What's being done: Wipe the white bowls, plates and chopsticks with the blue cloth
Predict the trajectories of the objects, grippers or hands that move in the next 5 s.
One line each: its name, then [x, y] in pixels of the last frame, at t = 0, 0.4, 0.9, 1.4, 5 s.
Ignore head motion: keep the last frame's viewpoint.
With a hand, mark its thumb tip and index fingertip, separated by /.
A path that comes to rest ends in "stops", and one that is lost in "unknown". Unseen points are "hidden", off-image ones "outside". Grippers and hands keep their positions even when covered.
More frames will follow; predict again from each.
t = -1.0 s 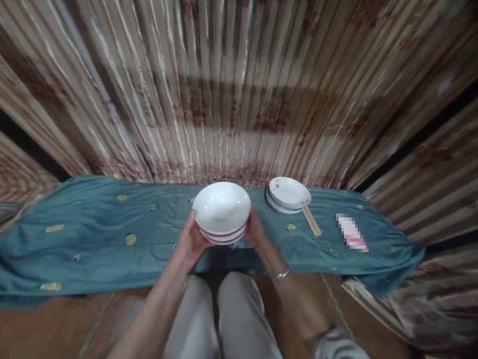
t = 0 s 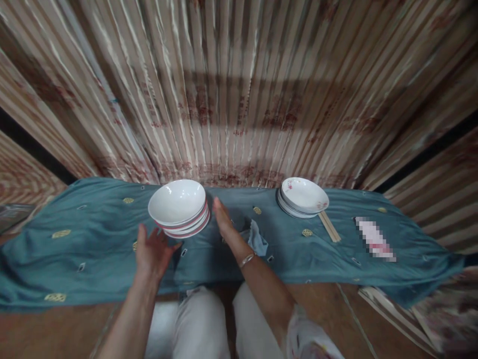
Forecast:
stack of white floral plates: [302, 199] [302, 199] [302, 199] [304, 197] [247, 201]
white floral plate: [305, 194] [305, 194] [305, 194] [305, 192] [249, 197]
left hand: [143, 224]/[163, 226] [205, 239]/[203, 233] [278, 216]/[269, 206] [297, 200]/[285, 191] [241, 219]/[219, 203]
right hand: [215, 197]/[206, 199] [293, 212]/[291, 205] [321, 203]/[325, 201] [315, 204]/[316, 198] [265, 209]/[269, 193]

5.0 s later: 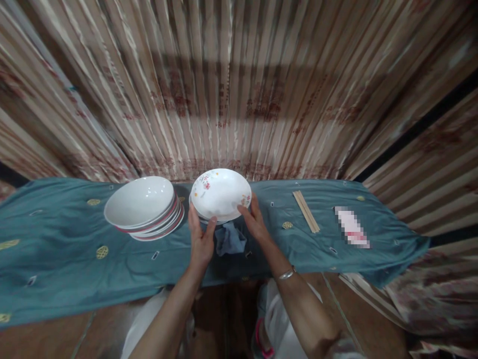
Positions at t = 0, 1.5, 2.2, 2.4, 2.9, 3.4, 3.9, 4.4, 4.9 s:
white floral plate: [221, 193] [233, 208] [257, 225] [259, 227] [261, 227] [273, 237] [274, 243] [270, 234] [260, 226]
blue cloth: [230, 239] [280, 217] [266, 217] [266, 230] [248, 235] [251, 223] [262, 212] [274, 215] [273, 220]
left hand: [214, 218]/[190, 202] [223, 227]/[205, 205] [249, 241]/[240, 221] [251, 241]/[242, 221] [251, 243]/[248, 227] [257, 249]/[257, 234] [262, 256]/[258, 232] [261, 250]/[254, 228] [252, 243]/[242, 222]
right hand: [239, 205]/[245, 188] [286, 210]/[282, 206] [270, 226]/[262, 228] [271, 235]/[265, 241] [253, 248]/[246, 249] [254, 232]/[247, 216] [266, 215]/[259, 204] [278, 211]/[276, 206] [278, 218]/[280, 216]

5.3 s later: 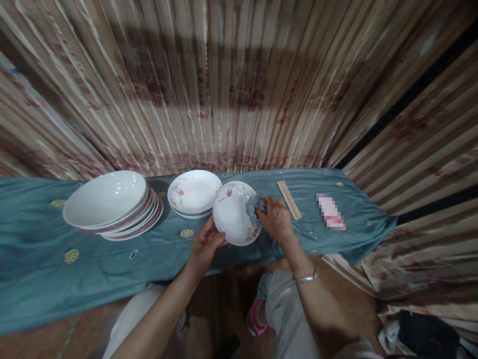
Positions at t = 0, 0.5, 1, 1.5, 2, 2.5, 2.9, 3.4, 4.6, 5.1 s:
white floral plate: [237, 213] [233, 211] [233, 209] [246, 219] [253, 227] [244, 221] [234, 216] [233, 214] [249, 232] [243, 223]
blue cloth: [255, 207] [248, 214] [229, 224] [230, 225] [236, 210] [249, 204] [246, 216] [229, 230] [247, 201] [254, 208]
left hand: [228, 231]/[221, 211] [224, 230]/[216, 211] [223, 229]/[212, 208] [232, 237]/[225, 213] [239, 242]/[232, 219] [232, 238]/[222, 215] [224, 234]/[214, 211] [222, 233]/[213, 210] [236, 247]/[230, 221] [231, 241]/[220, 216]
right hand: [258, 209]/[263, 201] [251, 216]/[247, 218] [232, 231]/[224, 223] [230, 229]/[221, 215] [237, 218]/[235, 203] [253, 210]/[248, 199] [249, 217]/[245, 214] [233, 237]/[226, 234] [251, 203]/[247, 191] [258, 206]/[260, 200]

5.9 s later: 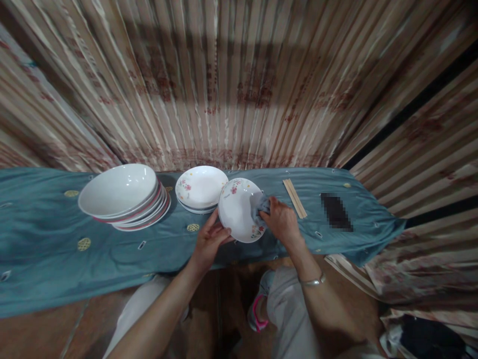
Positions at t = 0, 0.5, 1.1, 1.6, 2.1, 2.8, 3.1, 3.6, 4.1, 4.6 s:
white floral plate: [242, 210] [240, 209] [242, 209] [256, 222] [256, 226] [243, 212] [242, 211] [241, 210] [244, 215] [240, 209]
blue cloth: [259, 207] [250, 218] [238, 222] [235, 214] [255, 203] [257, 209] [257, 213] [242, 226] [237, 224] [252, 223]
left hand: [232, 228]/[220, 206] [230, 227]/[219, 205] [233, 228]/[221, 205] [242, 236]/[235, 213] [244, 240]/[236, 216] [233, 230]/[222, 206] [233, 228]/[222, 206] [233, 228]/[222, 205] [241, 239]/[230, 210] [246, 242]/[237, 211]
right hand: [262, 212]/[269, 204] [253, 223]/[251, 221] [240, 228]/[234, 218] [240, 218]/[233, 201] [260, 202]/[257, 191] [262, 209]/[263, 206] [263, 215]/[266, 217] [245, 228]/[240, 219] [234, 219]/[229, 209] [242, 219]/[236, 210]

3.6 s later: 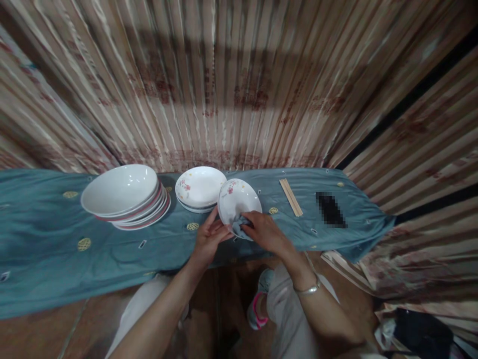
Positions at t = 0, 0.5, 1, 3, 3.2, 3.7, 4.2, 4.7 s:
blue cloth: [240, 223] [236, 221] [251, 219] [248, 183] [258, 187] [251, 203] [250, 194] [250, 206]
left hand: [232, 225]/[221, 204] [240, 236]/[229, 208] [245, 239]/[235, 209] [228, 209]/[233, 209] [226, 208]/[231, 206] [224, 205]/[229, 197] [230, 208]/[234, 201] [231, 210]/[231, 205]
right hand: [243, 226]/[238, 217] [233, 216]/[228, 207] [241, 216]/[235, 208] [248, 199]/[247, 182] [260, 197]/[258, 183] [244, 224]/[249, 204] [241, 219]/[247, 195] [247, 228]/[247, 209]

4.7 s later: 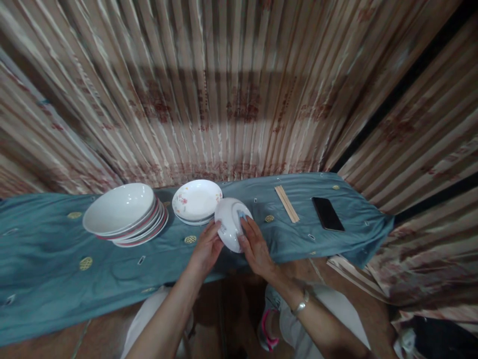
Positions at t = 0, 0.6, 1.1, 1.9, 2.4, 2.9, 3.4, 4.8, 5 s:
white floral plate: [234, 224] [247, 228] [247, 228] [237, 235] [241, 233] [229, 222] [233, 221] [251, 225] [247, 221]
blue cloth: [243, 216] [240, 203] [257, 207] [232, 202] [231, 206] [249, 213] [243, 219] [264, 235] [256, 239]
left hand: [223, 222]/[224, 216] [245, 238]/[249, 223] [246, 243]/[247, 231] [237, 240]/[239, 233] [242, 241]/[244, 236] [226, 224]/[225, 214] [231, 223]/[229, 213] [256, 244]/[256, 243] [253, 242]/[255, 237]
right hand: [241, 238]/[241, 219] [239, 231]/[238, 205] [259, 201]/[247, 208] [238, 219]/[231, 203] [239, 223]/[234, 201] [247, 227]/[250, 210] [233, 252]/[239, 221] [270, 195]/[252, 199] [263, 200]/[248, 205]

